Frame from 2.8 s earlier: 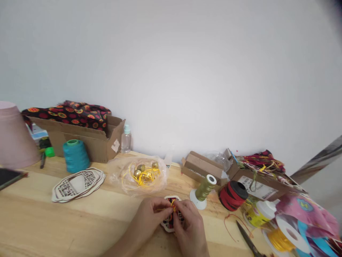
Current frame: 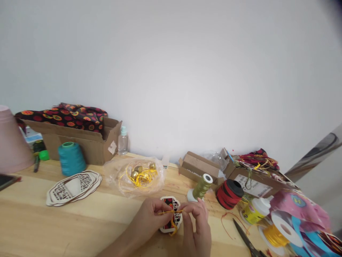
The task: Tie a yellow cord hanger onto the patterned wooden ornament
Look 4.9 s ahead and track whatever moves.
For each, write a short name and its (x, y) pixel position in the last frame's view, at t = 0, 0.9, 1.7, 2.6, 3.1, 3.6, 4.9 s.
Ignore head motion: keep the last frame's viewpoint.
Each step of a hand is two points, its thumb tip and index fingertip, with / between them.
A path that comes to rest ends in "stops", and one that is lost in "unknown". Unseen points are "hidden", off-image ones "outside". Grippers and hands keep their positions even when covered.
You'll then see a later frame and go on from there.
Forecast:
yellow cord hanger: (173, 213) (173, 212) (173, 211) (172, 213) (172, 216) (174, 215) (180, 216)
left hand: (177, 212)/(175, 215) (174, 207)/(176, 210) (174, 209)/(173, 212) (174, 209)/(175, 211) (176, 212)/(174, 214) (175, 211)/(174, 214) (181, 220)/(175, 236)
right hand: (187, 209)/(184, 216) (192, 198)/(189, 202) (193, 199)/(193, 199) (179, 203)/(176, 210) (182, 201)/(179, 212) (187, 198)/(184, 215) unknown

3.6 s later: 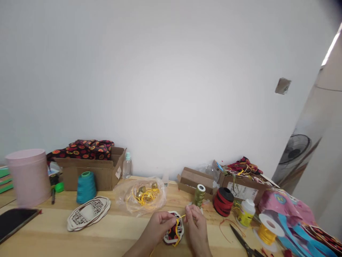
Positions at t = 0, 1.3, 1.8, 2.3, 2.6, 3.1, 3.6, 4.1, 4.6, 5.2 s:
yellow cord hanger: (177, 223) (182, 222) (182, 219) (183, 216) (180, 212) (173, 215) (177, 217) (178, 220) (177, 218) (176, 213)
patterned wooden ornament with fabric inlay: (173, 228) (173, 228) (173, 228) (173, 228) (173, 228) (173, 228) (173, 224) (173, 223) (174, 221) (179, 215)
left hand: (177, 219)/(178, 224) (183, 224)/(179, 240) unknown

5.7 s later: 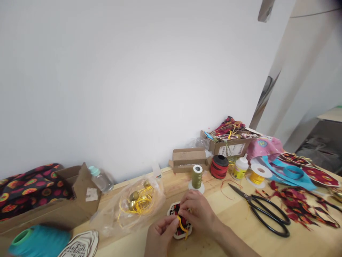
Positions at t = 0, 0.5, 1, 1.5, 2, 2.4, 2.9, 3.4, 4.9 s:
yellow cord hanger: (180, 221) (183, 222) (177, 220) (176, 218) (175, 217) (174, 217) (174, 215) (175, 215) (177, 218)
left hand: (179, 219)/(179, 217) (183, 220)/(183, 224) (182, 222)/(183, 219) (178, 218)/(181, 230) (178, 221)/(181, 219) (177, 221)/(178, 215) (176, 219)/(173, 217) (177, 220)/(168, 220) (175, 218)/(170, 213)
right hand: (180, 210)/(180, 216) (187, 202)/(190, 216) (178, 224)/(174, 223) (179, 220)/(174, 221) (181, 218)/(173, 222) (178, 221)/(171, 223) (179, 221)/(171, 222) (179, 215)/(174, 217) (178, 217)/(175, 217)

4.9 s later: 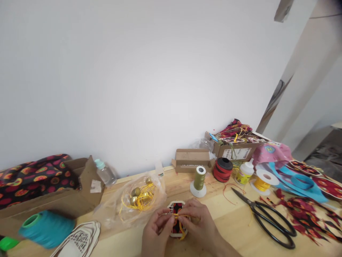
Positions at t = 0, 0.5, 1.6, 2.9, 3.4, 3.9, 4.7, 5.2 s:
yellow cord hanger: (177, 217) (179, 221) (179, 218) (185, 223) (190, 229) (182, 230) (182, 219) (181, 217)
left hand: (176, 217)/(171, 211) (179, 221)/(179, 218) (178, 219)/(178, 217) (186, 224)/(186, 228) (184, 224)/(184, 226) (180, 223)/(180, 224) (182, 219)/(184, 221) (180, 218)/(182, 214)
right hand: (179, 217)/(175, 216) (180, 214)/(176, 215) (182, 210)/(179, 213) (191, 205)/(188, 209) (183, 215)/(180, 215) (177, 230)/(171, 225) (183, 211)/(182, 219) (184, 209)/(183, 218)

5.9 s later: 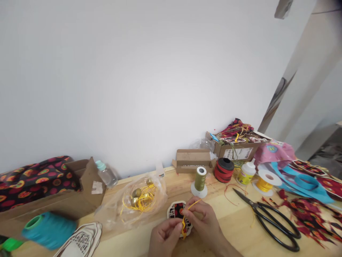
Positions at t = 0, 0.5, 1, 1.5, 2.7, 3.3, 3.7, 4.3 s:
yellow cord hanger: (184, 221) (185, 222) (186, 220) (185, 223) (182, 223) (177, 220) (181, 221) (183, 226)
left hand: (184, 224)/(184, 222) (185, 226)/(185, 229) (185, 226)/(186, 225) (187, 224)/(189, 224) (179, 223)/(179, 223) (180, 225)/(186, 228) (179, 222)/(184, 223) (180, 229)/(187, 236)
right hand: (184, 209)/(183, 219) (183, 214)/(181, 221) (186, 211)/(182, 216) (184, 211)/(183, 221) (185, 223)/(182, 225) (177, 216)/(176, 224) (180, 212)/(181, 221) (182, 214)/(184, 222)

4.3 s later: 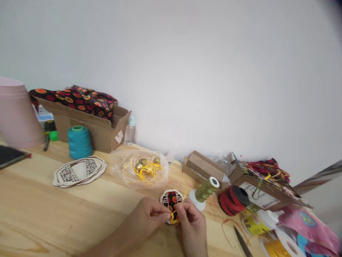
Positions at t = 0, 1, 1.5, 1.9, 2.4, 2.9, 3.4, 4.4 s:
yellow cord hanger: (173, 215) (167, 224) (168, 212) (168, 210) (166, 207) (167, 211) (164, 210) (163, 212)
left hand: (170, 215)/(173, 227) (168, 200)/(160, 223) (168, 212)/(161, 226) (167, 210)/(160, 224) (168, 201)/(165, 218) (166, 210)/(168, 222) (165, 212)/(168, 208) (165, 211)/(170, 193)
right hand: (178, 205)/(175, 213) (168, 217)/(160, 211) (166, 221)/(158, 224) (167, 222)/(162, 221) (170, 215)/(166, 215) (170, 213)/(170, 215) (170, 215)/(161, 219) (171, 220)/(165, 220)

